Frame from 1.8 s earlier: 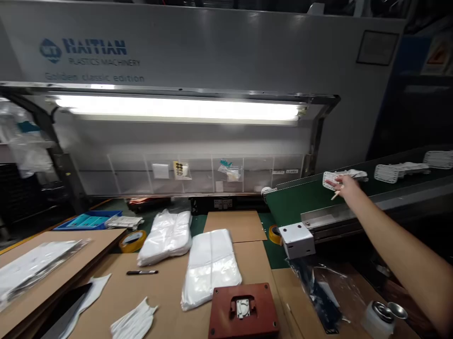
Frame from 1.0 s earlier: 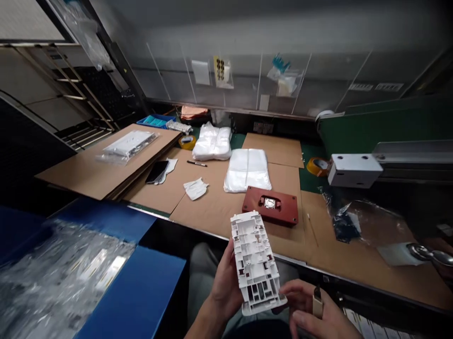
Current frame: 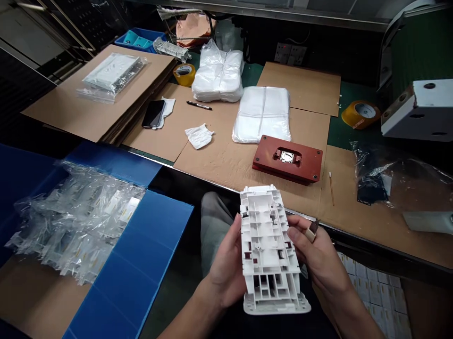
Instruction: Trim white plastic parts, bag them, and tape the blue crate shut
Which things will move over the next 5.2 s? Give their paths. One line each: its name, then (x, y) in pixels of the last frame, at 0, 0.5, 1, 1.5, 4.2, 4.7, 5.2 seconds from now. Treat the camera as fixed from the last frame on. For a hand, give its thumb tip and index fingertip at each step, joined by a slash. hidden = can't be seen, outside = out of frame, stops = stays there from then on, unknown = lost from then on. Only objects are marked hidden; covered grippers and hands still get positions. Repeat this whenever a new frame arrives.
white molded plastic housing: (269, 250) (269, 242) (265, 240) (257, 234) hidden hidden (210, 223)
cream-handled trimming knife: (311, 231) (307, 225) (304, 224) (304, 225) (300, 243) (297, 239) (306, 220)
left hand: (244, 215)/(278, 221) (244, 212)/(276, 215) (244, 211)/(274, 212) (231, 207)/(263, 205) unknown
right hand: (286, 230)/(278, 223) (283, 222)/(277, 220) (281, 220)/(276, 223) (288, 222)/(290, 207) (329, 260)/(282, 242) (316, 255)/(284, 240) (323, 232)/(294, 215)

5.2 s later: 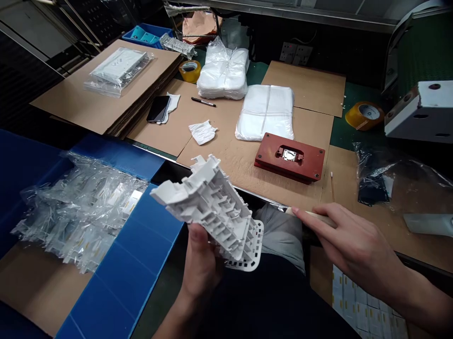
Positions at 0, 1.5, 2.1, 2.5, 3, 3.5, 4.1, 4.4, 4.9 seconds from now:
white molded plastic housing: (212, 213) (269, 244) (268, 244) (267, 241) (262, 219) (239, 211) (215, 217) stops
cream-handled trimming knife: (306, 215) (297, 225) (294, 226) (297, 223) (286, 214) (296, 207) (299, 241) stops
left hand: (189, 220)/(215, 193) (253, 208)/(289, 215) (253, 210)/(285, 216) (251, 207)/(283, 212) (260, 218)/(253, 199) (243, 213)/(229, 190) (238, 229)/(212, 195) (239, 229)/(213, 196) (237, 230)/(205, 196)
right hand: (322, 227)/(295, 209) (292, 297)/(265, 279) (295, 323)/(268, 282) (299, 315)/(272, 276) (272, 217)/(261, 212) (294, 209)/(288, 198) (283, 243)/(281, 215) stops

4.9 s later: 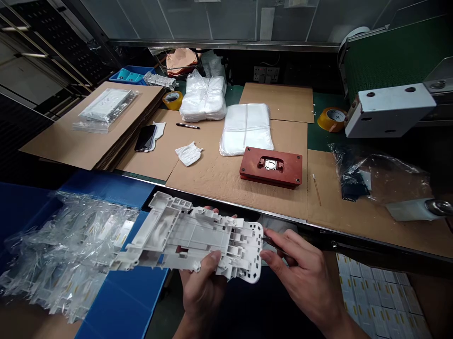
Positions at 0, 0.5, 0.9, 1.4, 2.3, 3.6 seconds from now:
white molded plastic housing: (198, 239) (197, 240) (194, 242) (191, 241) (196, 231) (268, 292)
cream-handled trimming knife: (282, 251) (283, 252) (280, 254) (275, 256) (293, 243) (316, 199)
left hand: (219, 249)/(189, 219) (219, 247)/(191, 220) (218, 250)/(190, 224) (217, 249)/(188, 223) (217, 239)/(191, 214) (236, 242)/(284, 266)
right hand: (263, 253)/(260, 230) (264, 252)/(261, 230) (263, 257)/(259, 238) (253, 277)/(256, 238) (272, 244)/(278, 237) (288, 239)/(278, 224)

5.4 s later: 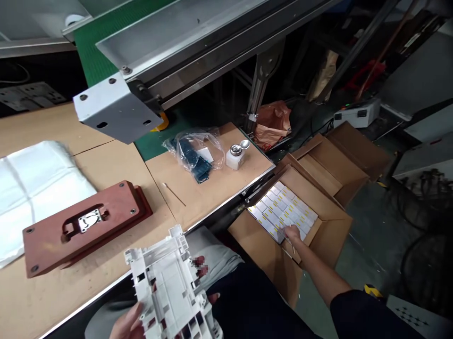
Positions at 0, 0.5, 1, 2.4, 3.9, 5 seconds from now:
cream-handled trimming knife: (292, 249) (295, 252) (303, 258) (145, 338) outside hidden
grey insert plate with yellow stripes: (282, 234) (292, 239) (290, 232) outside outside outside
right hand: (279, 223)/(281, 222) (287, 227)/(289, 226) (290, 233)/(291, 237) outside outside (203, 170)/(210, 168)

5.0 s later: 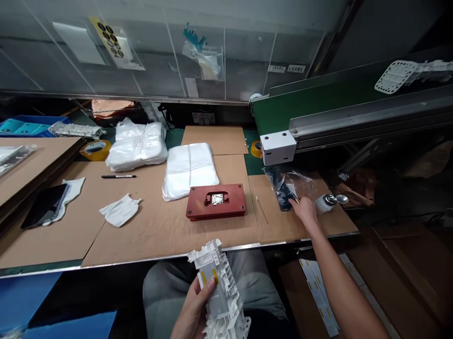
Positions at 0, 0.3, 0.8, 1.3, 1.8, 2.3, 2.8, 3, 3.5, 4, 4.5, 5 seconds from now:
white molded plastic housing: (219, 290) (217, 271) (215, 253) (213, 238) (213, 240) (211, 262) (201, 300) (197, 299) (187, 311) (192, 315) (191, 316) (193, 312)
cream-handled trimming knife: hidden hidden hidden hidden (271, 265) (266, 260) (277, 264) (298, 278) (243, 307) (236, 307) (235, 305) (236, 300)
grey insert plate with yellow stripes: (213, 287) (210, 266) (210, 252) (209, 240) (210, 238) (206, 258) (194, 294) (195, 292) hidden hidden hidden hidden
strip of black square gaskets: (285, 200) (285, 200) (283, 199) (267, 216) (248, 236) (244, 232) (252, 232) stops
single black square gasket: hidden hidden hidden hidden hidden hidden (264, 251) (275, 259) (203, 311) (193, 313) (194, 312) (198, 310)
left hand: (220, 278)/(217, 269) (217, 260)/(214, 255) unknown
right hand: (292, 197)/(296, 198) (295, 199)/(299, 201) (289, 202)/(291, 207) unknown

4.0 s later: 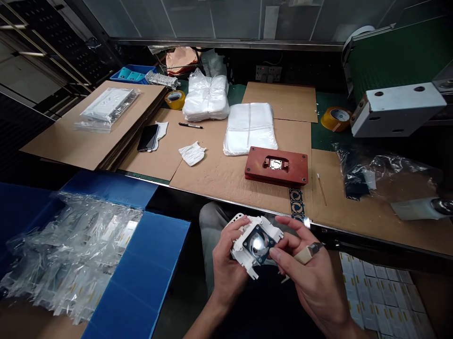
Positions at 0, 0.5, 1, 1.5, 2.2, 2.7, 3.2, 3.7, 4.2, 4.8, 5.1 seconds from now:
white molded plastic housing: (253, 245) (254, 245) (255, 243) (257, 241) (294, 180) (289, 149) (275, 150) (277, 146) (220, 222) (214, 247) (217, 248)
cream-handled trimming knife: (303, 257) (302, 256) (302, 252) (302, 249) (346, 188) (316, 141) (294, 141) (299, 133) (270, 145) (249, 131) (243, 127)
grey insert plate with yellow stripes: hidden hidden hidden hidden (286, 179) hidden hidden hidden (215, 219) (209, 243) (215, 247)
single black square gasket: (258, 244) (259, 243) (261, 243) (260, 240) hidden hidden hidden hidden (187, 215) (184, 232) (192, 232)
thin translucent plastic bag: (251, 127) (251, 127) (251, 127) (251, 127) (251, 127) (251, 127) (251, 127) (251, 127) (251, 127) (251, 127) (242, 131)
left hand: (262, 252)/(252, 239) (263, 252)/(253, 239) (263, 250)/(253, 239) (262, 246)/(255, 234) (261, 199)/(263, 195) (234, 228)/(236, 225) (234, 229)/(237, 227) (254, 219)/(256, 218) (219, 218)/(220, 202) (214, 251)/(219, 227) (220, 256)/(224, 225)
right hand: (272, 248)/(276, 220) (271, 246)/(275, 221) (272, 244)/(274, 220) (277, 240)/(279, 218) (324, 176)/(327, 153) (296, 154)/(296, 119) (282, 159)/(271, 136) (286, 147)/(276, 116) (255, 149)/(261, 155) (230, 145)/(234, 143) (234, 135)/(237, 133)

